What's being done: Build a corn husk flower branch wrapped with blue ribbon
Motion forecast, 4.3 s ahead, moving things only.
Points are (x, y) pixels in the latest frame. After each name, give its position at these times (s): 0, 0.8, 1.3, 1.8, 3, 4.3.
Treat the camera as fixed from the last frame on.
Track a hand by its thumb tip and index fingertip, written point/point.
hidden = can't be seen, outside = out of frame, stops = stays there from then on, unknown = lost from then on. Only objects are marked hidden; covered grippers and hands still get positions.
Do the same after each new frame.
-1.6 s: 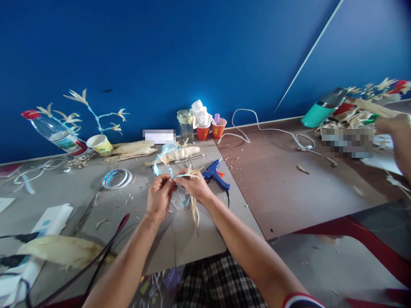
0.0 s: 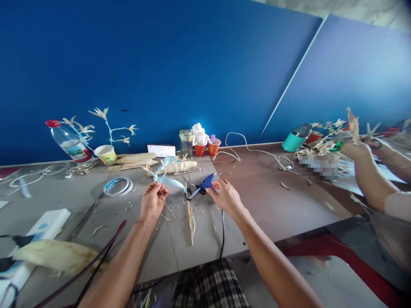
blue hot glue gun: (207, 183) (219, 174) (188, 187) (185, 192) (185, 191) (200, 181)
right hand: (209, 189)/(213, 187) (213, 187)/(213, 182) (184, 199)/(185, 196) (184, 200)/(186, 200) (184, 200)/(190, 200) (203, 190)/(202, 182)

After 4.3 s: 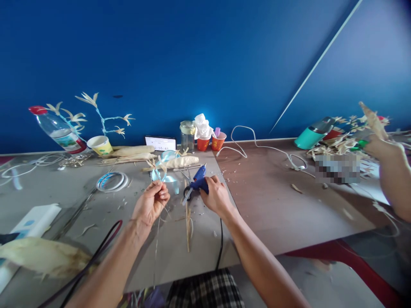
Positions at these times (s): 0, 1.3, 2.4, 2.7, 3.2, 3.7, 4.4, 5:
corn husk flower branch with blue ribbon: (160, 179) (167, 184) (168, 185) (170, 185) (173, 186) (172, 185) (171, 185) (174, 187)
left hand: (164, 184)/(159, 185) (168, 185)/(164, 187) (166, 186)/(164, 186) (168, 187)/(166, 187) (170, 188)/(170, 188) (169, 187)/(169, 186) (169, 187)/(169, 186) (172, 186)/(172, 186)
right hand: (202, 189)/(203, 181) (172, 188)/(170, 188) (175, 188)/(173, 189) (173, 188)/(172, 190) (175, 188)/(176, 186) (173, 189)/(175, 185) (172, 188)/(173, 190) (177, 189)/(178, 189)

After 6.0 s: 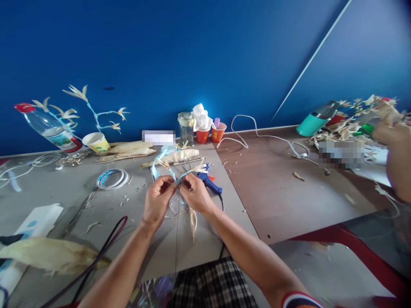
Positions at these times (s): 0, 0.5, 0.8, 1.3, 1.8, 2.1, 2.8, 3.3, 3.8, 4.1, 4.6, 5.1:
corn husk flower branch with blue ribbon: (177, 182) (177, 182) (176, 182) (175, 184) (175, 184) (176, 184) (175, 185) (169, 180) (166, 180) (172, 181) (166, 182) (175, 183)
left hand: (176, 184)/(175, 180) (178, 185)/(176, 184) (174, 182)/(177, 180) (175, 185)/(173, 182) (172, 182)/(172, 184) (174, 183)/(174, 186) (179, 187)/(176, 185) (172, 180)/(167, 179) (171, 179)/(166, 180) (175, 182)/(172, 182) (167, 177)/(163, 181) (175, 182)/(172, 181)
right hand: (180, 186)/(180, 188) (179, 181)/(183, 190) (177, 183)/(182, 190) (176, 185)/(186, 191) (178, 184)/(184, 190) (180, 185)/(181, 184) (177, 183)/(184, 190) (178, 191)/(177, 178) (194, 178)/(176, 185) (200, 165)/(182, 166) (175, 192)/(176, 196) (179, 181)/(180, 178)

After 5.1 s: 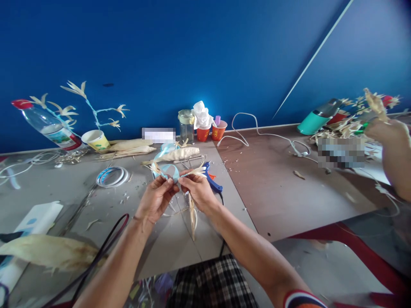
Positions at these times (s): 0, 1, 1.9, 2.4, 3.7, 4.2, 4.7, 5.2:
left hand: (175, 180)/(172, 179) (177, 181)/(173, 181) (176, 180)/(173, 179) (180, 184)/(178, 181) (183, 189)/(179, 189) (177, 182)/(172, 181) (178, 183)/(177, 177) (178, 183)/(175, 180)
right hand: (179, 179)/(180, 176) (178, 176)/(188, 183) (177, 179)/(182, 182) (180, 175)/(189, 181) (178, 179)/(189, 183) (175, 186)/(175, 179) (180, 184)/(179, 180) (179, 186)/(178, 184)

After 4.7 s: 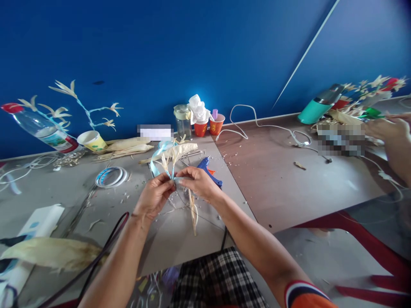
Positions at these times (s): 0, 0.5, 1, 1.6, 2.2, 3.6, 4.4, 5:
left hand: (176, 181)/(175, 175) (176, 181)/(173, 177) (175, 180)/(174, 174) (174, 179)/(174, 175) (179, 182)/(176, 177) (175, 178)/(173, 180) (177, 180)/(176, 183) (175, 180)/(175, 184)
right hand: (178, 181)/(177, 178) (178, 183)/(176, 182) (176, 184)/(176, 183) (175, 182)/(175, 186) (182, 183)/(179, 185) (175, 185)/(180, 187) (176, 177)/(181, 180) (178, 179)/(180, 182)

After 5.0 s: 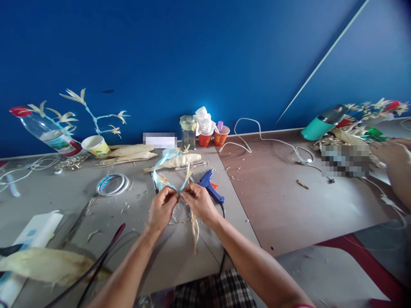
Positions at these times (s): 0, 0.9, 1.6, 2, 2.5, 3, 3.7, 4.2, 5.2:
left hand: (179, 194)/(178, 198) (176, 193)/(178, 195) (173, 190)/(173, 191) (174, 190)/(172, 190) (174, 193)/(177, 195) (176, 191)/(173, 193) (183, 203)/(183, 206) (182, 201)/(181, 204) (180, 194)/(179, 192)
right hand: (182, 194)/(183, 196) (182, 196)/(180, 205) (181, 197)/(175, 203) (181, 199)/(177, 205) (179, 201)/(184, 207) (183, 200)/(173, 204) (182, 195)/(175, 194) (183, 194)/(184, 197) (178, 197)/(182, 201)

